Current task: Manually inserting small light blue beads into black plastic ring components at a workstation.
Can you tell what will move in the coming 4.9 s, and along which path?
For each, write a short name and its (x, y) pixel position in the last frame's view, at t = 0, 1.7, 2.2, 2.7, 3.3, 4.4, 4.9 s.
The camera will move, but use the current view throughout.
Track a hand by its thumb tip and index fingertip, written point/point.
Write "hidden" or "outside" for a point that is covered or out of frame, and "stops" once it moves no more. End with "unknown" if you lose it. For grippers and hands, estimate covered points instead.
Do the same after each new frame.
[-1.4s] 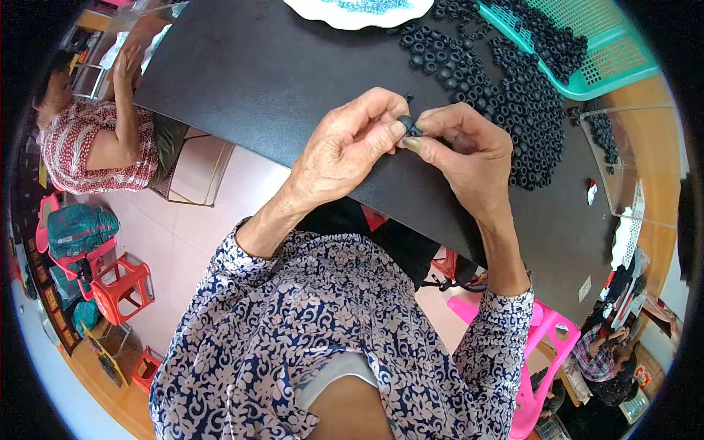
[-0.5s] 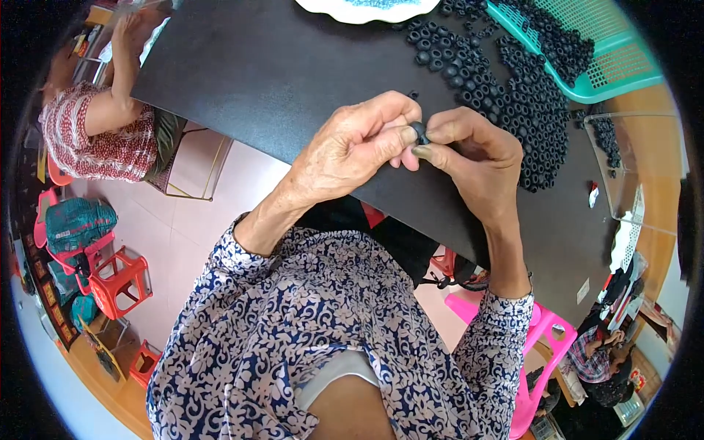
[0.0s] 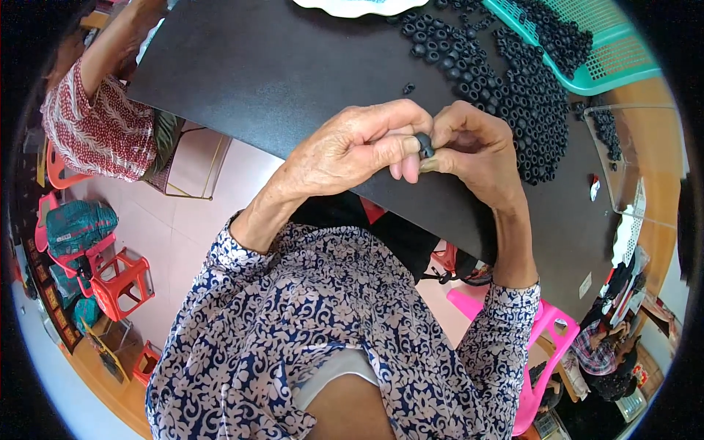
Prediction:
black plastic ring: (424, 144) (440, 130) (426, 119) hidden hidden hidden hidden
small black plastic plug: (408, 88) (408, 88) (408, 88) (408, 88) (430, 86) hidden hidden
left hand: (417, 140)/(426, 139) (432, 131)/(443, 132) (419, 111)/(428, 119) (390, 68)/(417, 81) (386, 67)/(409, 68) (415, 116)/(425, 105) (416, 119)/(427, 109)
right hand: (424, 164)/(437, 146) (444, 135)/(448, 129) (426, 137)/(433, 113) (598, 114)/(599, 110) (443, 90)/(437, 73) outside outside

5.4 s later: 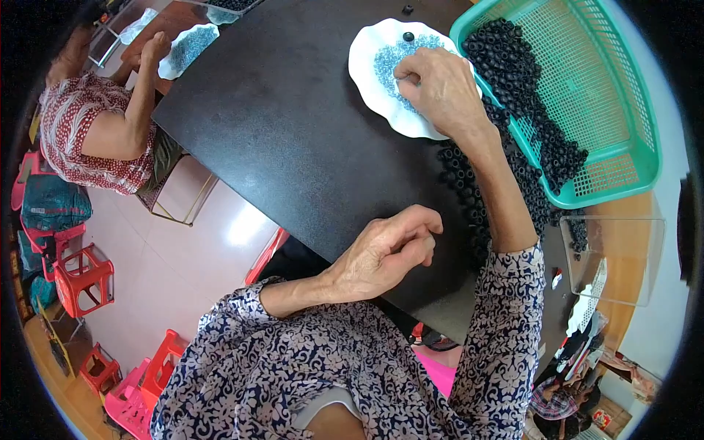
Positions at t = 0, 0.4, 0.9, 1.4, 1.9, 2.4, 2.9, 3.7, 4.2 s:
small black plastic plug: hidden hidden (421, 181) (421, 181) hidden hidden hidden hidden (465, 195)
black plastic ring: hidden hidden hidden (474, 189) (480, 230) (484, 237) (482, 234) (480, 234) hidden
small translucent light blue bead: (397, 80) (440, 105) (504, 208) (509, 230) (508, 245) (492, 241) (485, 240) hidden hidden
left hand: (427, 243)/(436, 233) (418, 233)/(431, 220) (430, 201)/(432, 187) (467, 191)/(471, 178) (476, 235)/(484, 221) (476, 233)/(486, 228) (478, 240)/(480, 229) (479, 239)/(478, 234) (463, 227)/(466, 224)
right hand: (409, 82)/(407, 73) (445, 113)/(451, 106) (503, 213)/(508, 207) (507, 234)/(513, 230) (503, 249)/(513, 245) (489, 247)/(497, 240) (480, 248)/(490, 244) (474, 245)/(487, 227) (482, 238)/(491, 220)

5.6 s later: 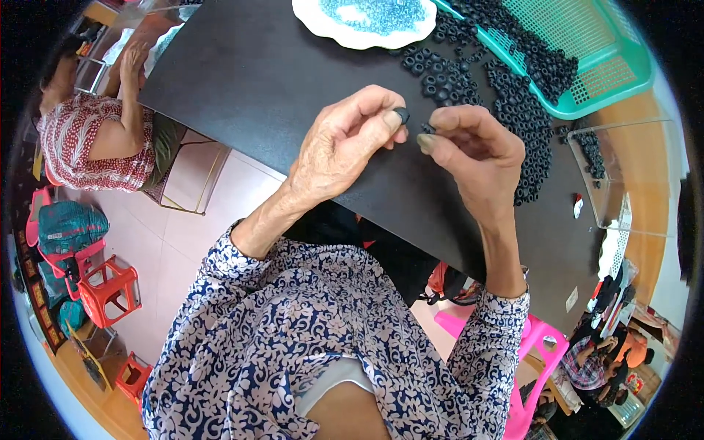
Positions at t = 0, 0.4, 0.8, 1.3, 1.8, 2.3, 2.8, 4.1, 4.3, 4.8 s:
small black plastic plug: (427, 129) (419, 128) (417, 131) (420, 142) (413, 145) hidden hidden hidden hidden hidden
black plastic ring: (400, 114) (410, 118) (408, 122) (414, 132) (409, 138) (406, 138) (438, 148) hidden hidden hidden
left hand: (396, 115)/(404, 118) (407, 119)/(412, 122) (404, 124)/(410, 126) (409, 134)/(422, 133) (402, 134)/(416, 143) (400, 134)/(410, 146) (404, 128)/(415, 143) (414, 146)/(420, 148) stops
right hand: (426, 143)/(434, 121) (420, 143)/(428, 122) (417, 145)/(424, 126) (418, 150)/(423, 124) (410, 158)/(415, 131) (406, 148)/(414, 130) (443, 159)/(451, 139) (488, 99)/(486, 90) (481, 111)/(479, 102) (481, 131)/(480, 114)

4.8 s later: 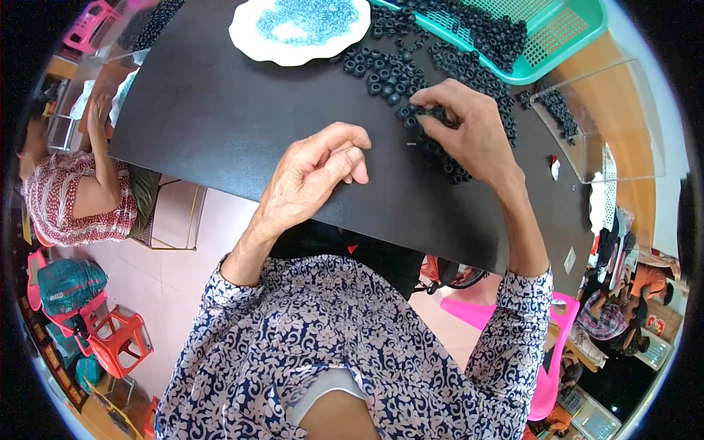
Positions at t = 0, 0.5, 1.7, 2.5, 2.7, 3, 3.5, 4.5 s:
black plastic ring: (416, 110) (395, 116) (365, 128) (369, 144) (373, 145) (371, 145) (343, 120) (349, 133)
small translucent light blue bead: hidden hidden hidden hidden hidden (301, 29) (346, 66) (370, 130)
left hand: (357, 149)/(366, 150) (358, 144)/(368, 142) (346, 126)/(365, 120) (360, 149)/(372, 138) (365, 154)/(374, 144) (362, 153)/(373, 143) (331, 126)/(348, 115) (340, 135)/(354, 128)
right hand: (428, 117)/(423, 100) (404, 127)/(394, 103) (367, 139)/(360, 114) (314, 26)/(308, 20) (314, 26)/(310, 21) (312, 26)/(311, 22) (352, 63)/(349, 56) (382, 134)/(377, 125)

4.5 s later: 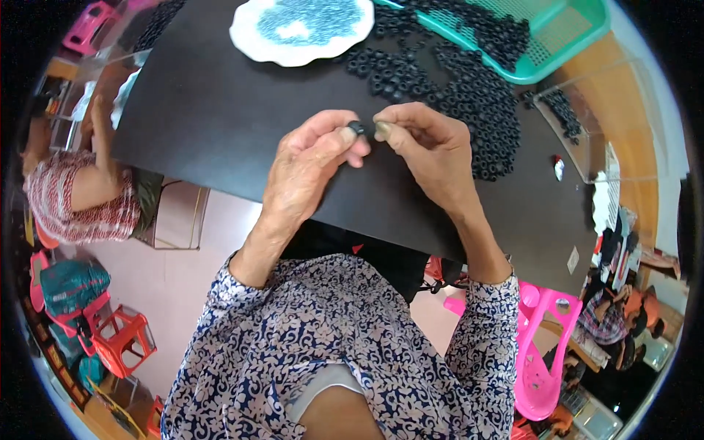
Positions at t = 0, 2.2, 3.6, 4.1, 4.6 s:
black plastic ring: (356, 128) (372, 126) (376, 151) (388, 136) hidden
left hand: (347, 130)/(361, 123) (365, 131)/(375, 120) (368, 150)/(385, 152) (373, 130)/(389, 132) (370, 144)/(382, 142)
right hand: (389, 129)/(384, 121) (384, 143)/(385, 125) (379, 162)/(379, 139) (385, 151)/(387, 126) (560, 116)/(561, 113)

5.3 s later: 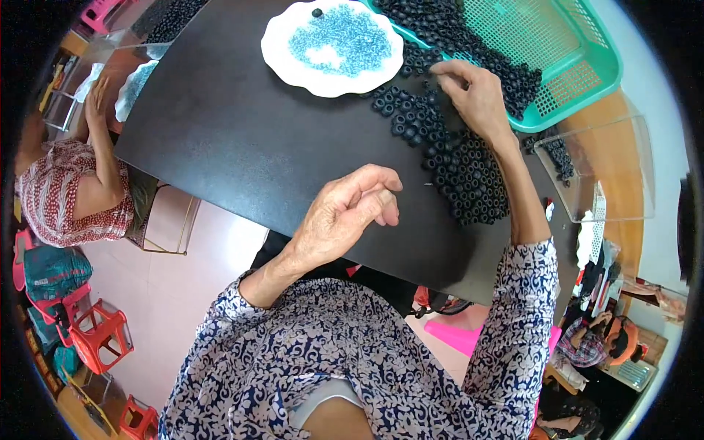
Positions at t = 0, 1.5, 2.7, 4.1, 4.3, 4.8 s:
small translucent light blue bead: hidden hidden (363, 69) (491, 145) stops
left hand: (385, 192)/(397, 190) (395, 210)/(405, 202) (393, 208)/(402, 199) (438, 168)/(447, 153) (433, 171)/(439, 155) (437, 171)/(443, 158)
right hand: (442, 75)/(438, 66) (383, 55)/(369, 49) (372, 62)/(373, 60) (495, 152)/(492, 139) (491, 154)/(487, 143) (489, 153)/(487, 139)

